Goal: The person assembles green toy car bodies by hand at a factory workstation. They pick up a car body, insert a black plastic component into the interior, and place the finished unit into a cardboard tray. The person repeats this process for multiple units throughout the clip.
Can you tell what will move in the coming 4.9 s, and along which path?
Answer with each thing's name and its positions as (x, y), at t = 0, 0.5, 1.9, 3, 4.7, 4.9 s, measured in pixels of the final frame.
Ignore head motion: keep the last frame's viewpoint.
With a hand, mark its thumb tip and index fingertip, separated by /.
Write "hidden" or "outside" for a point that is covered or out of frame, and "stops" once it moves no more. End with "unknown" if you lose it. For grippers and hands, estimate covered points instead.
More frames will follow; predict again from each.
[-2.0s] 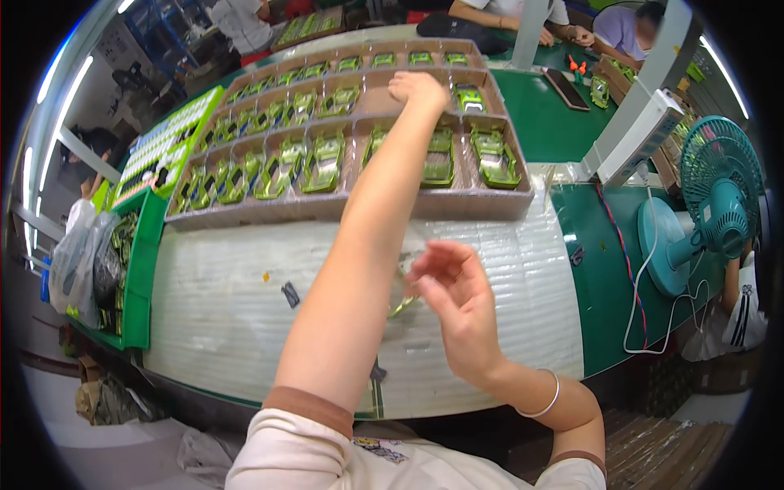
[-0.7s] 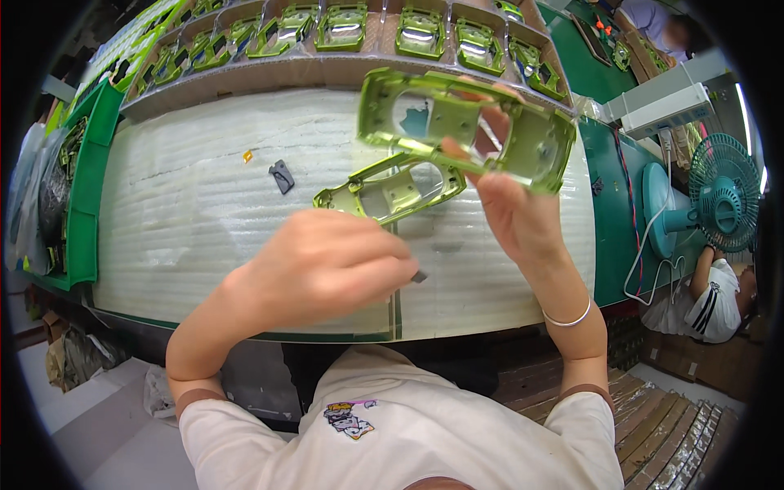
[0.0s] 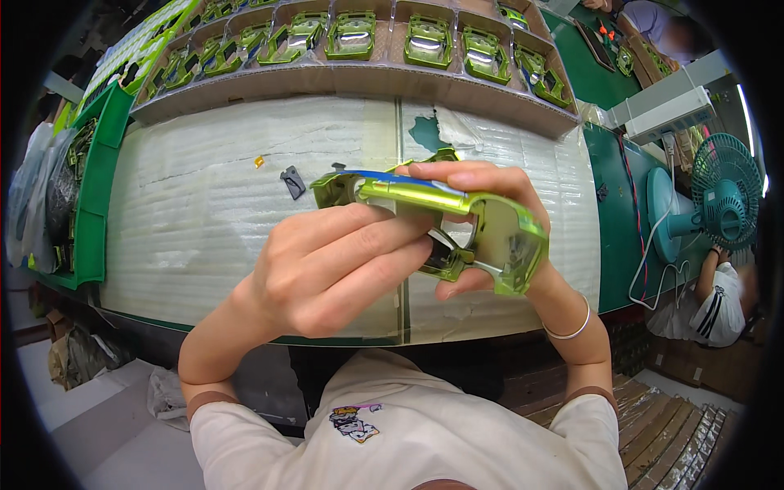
green toy car body: (435, 223) (421, 217) (403, 215) (344, 247) (356, 291) (356, 287)
black plastic insert: (439, 251) (417, 182) (403, 194) hidden hidden hidden
left hand: (382, 260)/(406, 232) (384, 198)/(390, 189) (389, 198)/(384, 190) (374, 217)/(356, 188) (423, 287)/(428, 250) (424, 288)/(426, 250)
right hand: (437, 298)/(450, 181) (413, 262)/(428, 176) (386, 275)/(431, 191) (403, 286)/(415, 220) (403, 275)/(449, 261) (406, 269)/(446, 250)

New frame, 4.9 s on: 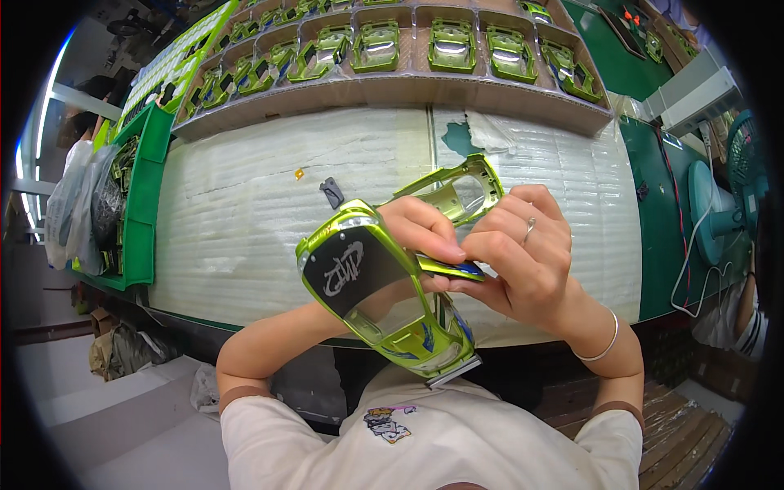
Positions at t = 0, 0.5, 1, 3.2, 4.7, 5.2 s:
green toy car body: (386, 294) (401, 287) (477, 206) (473, 233) (482, 197) (476, 232)
black plastic insert: hidden hidden (454, 196) (465, 258) hidden (338, 165)
black plastic insert: (332, 192) (332, 192) (332, 192) (332, 192) (345, 158) (469, 265)
left hand: (453, 296)/(453, 259) (454, 254)/(454, 236) (396, 196)/(395, 171) (441, 250)/(460, 230) (348, 169)/(332, 161) (456, 276)/(450, 242)
right hand: (436, 277)/(474, 258) (439, 264)/(458, 239) (471, 257)/(459, 153) (456, 259)/(495, 209) (449, 247)/(499, 149) (458, 262)/(503, 213)

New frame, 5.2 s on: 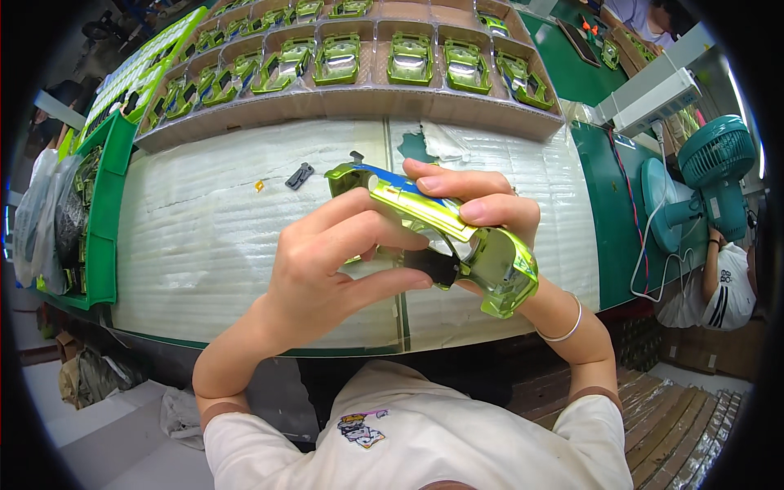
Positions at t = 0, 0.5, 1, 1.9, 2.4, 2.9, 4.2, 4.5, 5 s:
green toy car body: (435, 233) (424, 247) (429, 240) (429, 237) (442, 266) (440, 267) (464, 269) (463, 272) (466, 281)
black plastic insert: (430, 265) (437, 279) (424, 267) (436, 271) (455, 303) (456, 301) hidden hidden hidden
left hand: (418, 277)/(410, 243) (396, 286)/(420, 265) (388, 274)/(414, 254) (413, 288)/(441, 267) (424, 312)/(447, 294) (409, 313)/(437, 286) (441, 318)/(435, 218) (442, 320)/(433, 238) (445, 329)/(433, 248)
right hand: (419, 262)/(461, 212) (413, 268)/(442, 224) (408, 278)/(430, 190) (423, 302)/(432, 181) (430, 312)/(455, 239) (426, 310)/(455, 237) (433, 255)/(461, 230) (429, 259)/(456, 232) (426, 269)/(455, 238)

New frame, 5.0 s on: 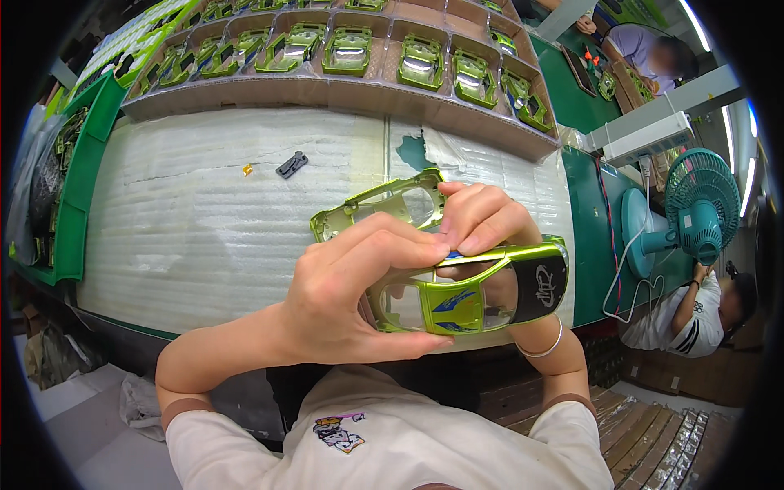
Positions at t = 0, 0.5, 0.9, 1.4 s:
green toy car body: (466, 292) (461, 295) (435, 223) (441, 203)
left hand: (437, 337)/(439, 256) (431, 336)/(437, 257) (412, 290)/(393, 192) (421, 281)/(394, 177)
right hand: (425, 276)/(461, 248) (440, 275)/(465, 258) (455, 213)/(453, 166) (447, 260)/(460, 216)

